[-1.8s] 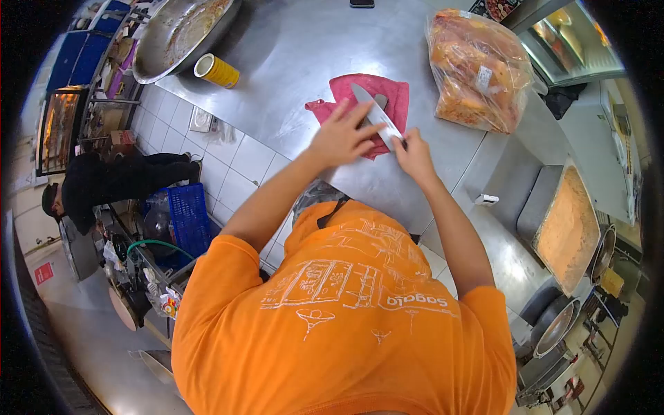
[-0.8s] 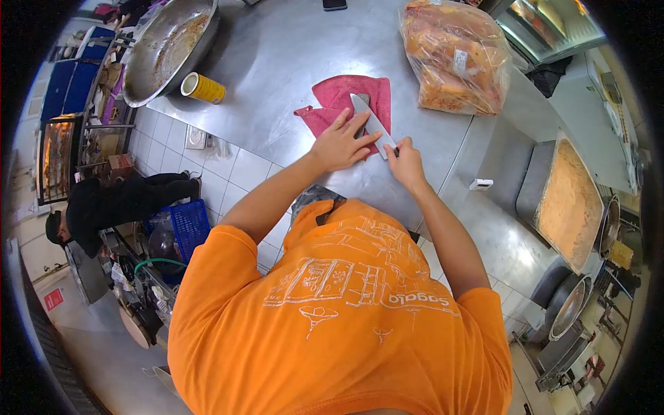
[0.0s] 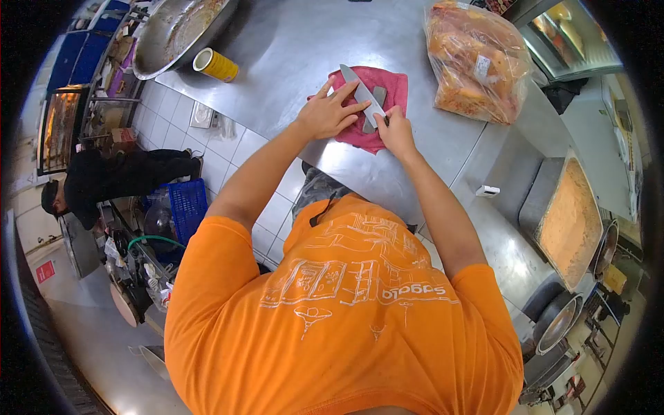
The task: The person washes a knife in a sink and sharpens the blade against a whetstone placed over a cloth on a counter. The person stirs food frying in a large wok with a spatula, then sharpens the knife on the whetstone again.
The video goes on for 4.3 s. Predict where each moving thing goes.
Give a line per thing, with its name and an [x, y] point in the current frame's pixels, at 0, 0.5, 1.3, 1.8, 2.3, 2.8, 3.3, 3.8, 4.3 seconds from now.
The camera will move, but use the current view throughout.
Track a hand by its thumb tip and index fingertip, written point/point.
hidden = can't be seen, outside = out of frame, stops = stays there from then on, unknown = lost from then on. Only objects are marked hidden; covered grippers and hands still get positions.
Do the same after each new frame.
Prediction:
chef's knife with black handle: [366, 101] [390, 121] [320, 132] [244, 214] [230, 265] [245, 226] [336, 124] [364, 104] [359, 102]
left hand: [354, 118]/[368, 103] [383, 144]/[396, 126] [324, 169]/[320, 141] [259, 239]/[243, 221] [246, 277]/[229, 267] [259, 247]/[245, 230] [334, 167]/[343, 140] [356, 135]/[366, 108] [352, 131]/[361, 104]
right hand: [375, 114]/[387, 113] [399, 138]/[413, 138] [348, 139]/[360, 138] [262, 205]/[271, 197] [239, 260]/[243, 251] [261, 227]/[269, 221] [362, 148]/[371, 146] [377, 120]/[387, 121] [370, 117]/[384, 115]

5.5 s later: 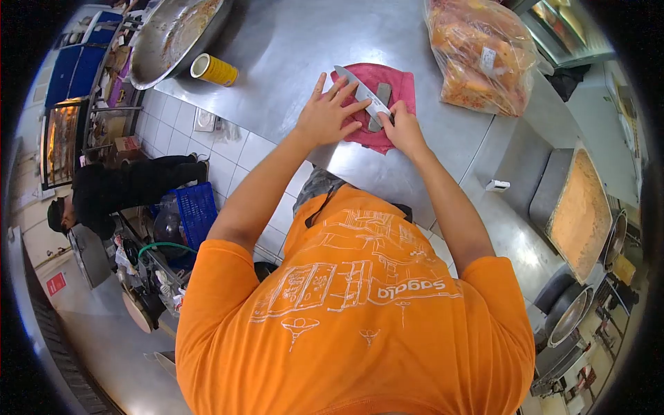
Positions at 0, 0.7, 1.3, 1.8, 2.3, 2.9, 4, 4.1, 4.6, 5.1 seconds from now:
chef's knife with black handle: [368, 99] [417, 140] [371, 101] [400, 126] [408, 137] [308, 134] [143, 203] [166, 188] [232, 165] [231, 174]
left hand: [360, 125]/[370, 101] [408, 168]/[421, 146] [362, 125]/[373, 103] [390, 153]/[403, 130] [390, 171]/[401, 135] [251, 183]/[242, 177] [230, 227]/[229, 222] [231, 229]/[231, 224] [223, 228]/[227, 229] [172, 227]/[175, 221]
right hand: [380, 113]/[393, 112] [430, 159]/[443, 159] [382, 116]/[397, 113] [409, 143]/[424, 139] [424, 157]/[436, 157] [327, 138]/[332, 136] [145, 195]/[151, 193] [170, 185]/[175, 185] [245, 169]/[247, 168] [238, 178]/[242, 176]

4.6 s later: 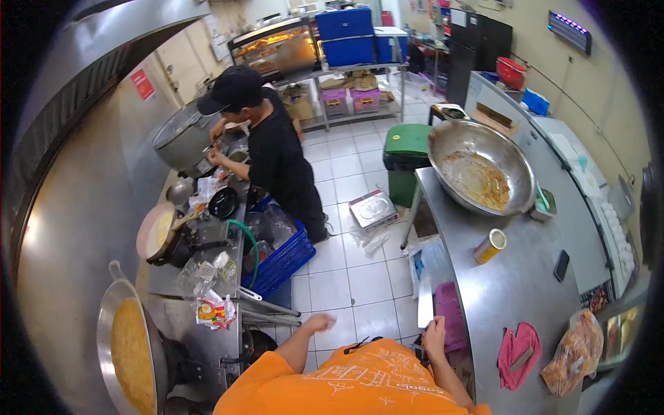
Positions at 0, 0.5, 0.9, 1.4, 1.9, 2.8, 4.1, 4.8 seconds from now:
chef's knife with black handle: [425, 308] [429, 318] [442, 324] [532, 357] [528, 379] [526, 385] [526, 353] [525, 372]
left hand: [334, 319]/[334, 322] [317, 275]/[324, 273] [346, 352]/[341, 355] [434, 331]/[431, 328] [496, 380]/[498, 373] [448, 333]/[471, 308] [511, 370]/[527, 368] [507, 390]/[522, 387]
right hand: [433, 322]/[432, 322] [434, 328]/[432, 328] [445, 338]/[443, 343] [533, 365]/[527, 369] [531, 385]/[527, 390] [528, 390]/[521, 397] [521, 363]/[521, 365] [521, 384]/[521, 386]

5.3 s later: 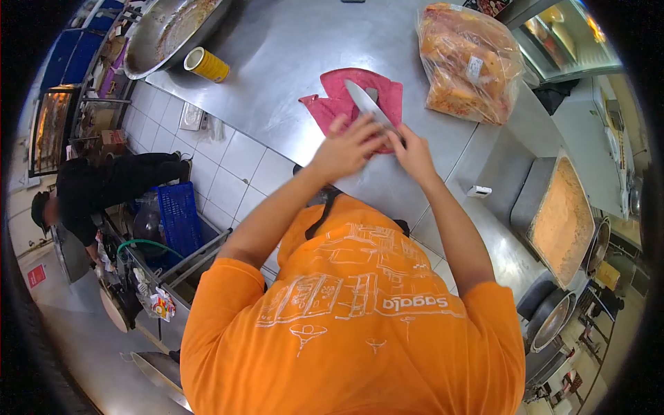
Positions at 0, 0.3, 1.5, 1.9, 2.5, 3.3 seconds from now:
chef's knife with black handle: [373, 112] [355, 106] [356, 102] [374, 117] [408, 136] [355, 116]
left hand: [366, 157]/[385, 137] [340, 140]/[364, 127] [340, 144]/[363, 125] [357, 157]/[380, 137] [389, 186]/[416, 166] [346, 155]/[364, 133]
right hand: [390, 133]/[395, 136] [368, 122]/[375, 126] [367, 118]/[377, 123] [383, 131]/[391, 133] [419, 160]/[427, 162] [367, 126]/[374, 126]

